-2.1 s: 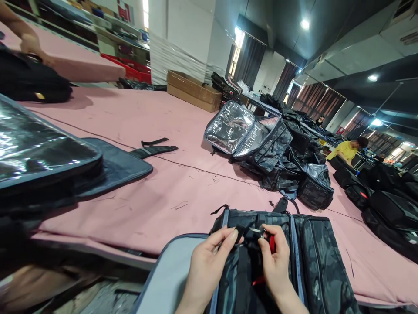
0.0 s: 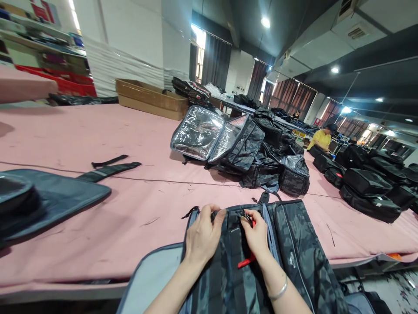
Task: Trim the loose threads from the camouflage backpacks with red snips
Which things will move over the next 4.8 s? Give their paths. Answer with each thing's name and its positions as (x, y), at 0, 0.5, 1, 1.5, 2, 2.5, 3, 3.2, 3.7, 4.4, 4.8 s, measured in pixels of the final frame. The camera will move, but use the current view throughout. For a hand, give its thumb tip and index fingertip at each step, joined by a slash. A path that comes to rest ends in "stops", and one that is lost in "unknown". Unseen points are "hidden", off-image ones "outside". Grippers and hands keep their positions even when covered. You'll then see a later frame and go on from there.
red thread snips: (250, 221) (268, 230) outside outside outside outside outside outside outside (304, 293) outside
camouflage backpack with webbing: (251, 262) (259, 276) (260, 295) (259, 288) (262, 279) (265, 280) (264, 272) (267, 271) (270, 272) (256, 247) (253, 246)
left hand: (222, 212)/(219, 213) (240, 230)/(237, 210) outside outside outside outside (297, 280)/(289, 283) (297, 277)/(292, 284) outside outside outside
right hand: (243, 220)/(243, 212) (259, 228)/(257, 224) outside outside outside outside outside outside outside (298, 292)/(300, 275) outside

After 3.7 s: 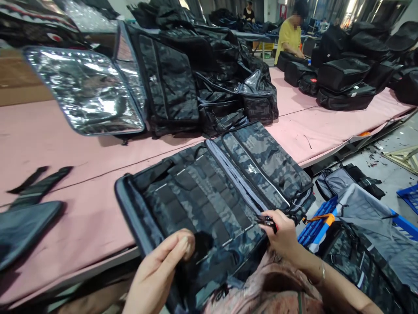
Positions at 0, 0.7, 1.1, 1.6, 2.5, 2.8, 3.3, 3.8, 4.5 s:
red thread snips: (268, 222) (256, 199) (254, 236) (249, 235) (246, 209) (236, 243) (226, 239) (230, 243) (232, 247)
camouflage backpack with webbing: (216, 201) (191, 189) (190, 190) (188, 191) (187, 193) (189, 196) (189, 192) stops
left hand: (189, 241)/(191, 249) (218, 239)/(219, 232) (213, 235)/(217, 241) (211, 237)/(217, 243) (196, 280)/(206, 274) (194, 280)/(202, 274) (196, 272)/(199, 262) (200, 266)/(202, 264) (192, 264)/(196, 263)
right hand: (265, 223)/(262, 216) (249, 201)/(252, 189) (247, 242)/(247, 233) (243, 237)/(243, 236) (234, 209)/(238, 211) (222, 250)/(221, 252) (207, 253)/(227, 257) (211, 252)/(211, 249) (222, 253)/(218, 250)

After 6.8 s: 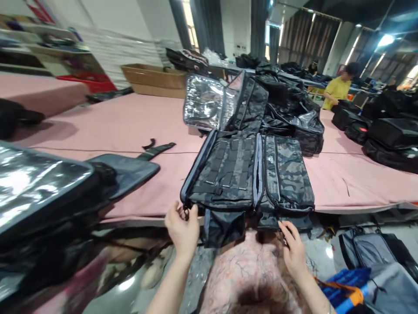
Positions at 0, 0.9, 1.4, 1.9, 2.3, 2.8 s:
red thread snips: (283, 237) (276, 261) (302, 256) (298, 248) (285, 243) (284, 246)
camouflage backpack with webbing: (247, 179) (230, 182) (235, 181) (241, 186) (243, 191) (241, 187)
right hand: (291, 246)/(281, 224) (276, 264)/(264, 247) (296, 252)/(289, 244) (291, 244)/(285, 236) (278, 241)/(274, 234) (272, 243)/(272, 239)

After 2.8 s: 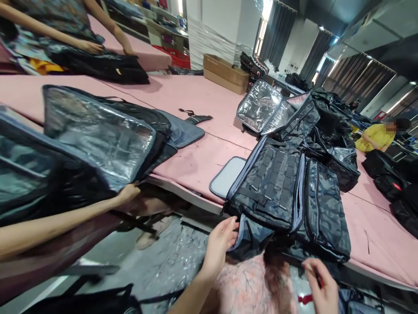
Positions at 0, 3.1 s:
red thread snips: (318, 279) (329, 192)
camouflage backpack with webbing: (287, 199) (277, 180)
right hand: (306, 269)/(303, 265) (332, 195)/(329, 174)

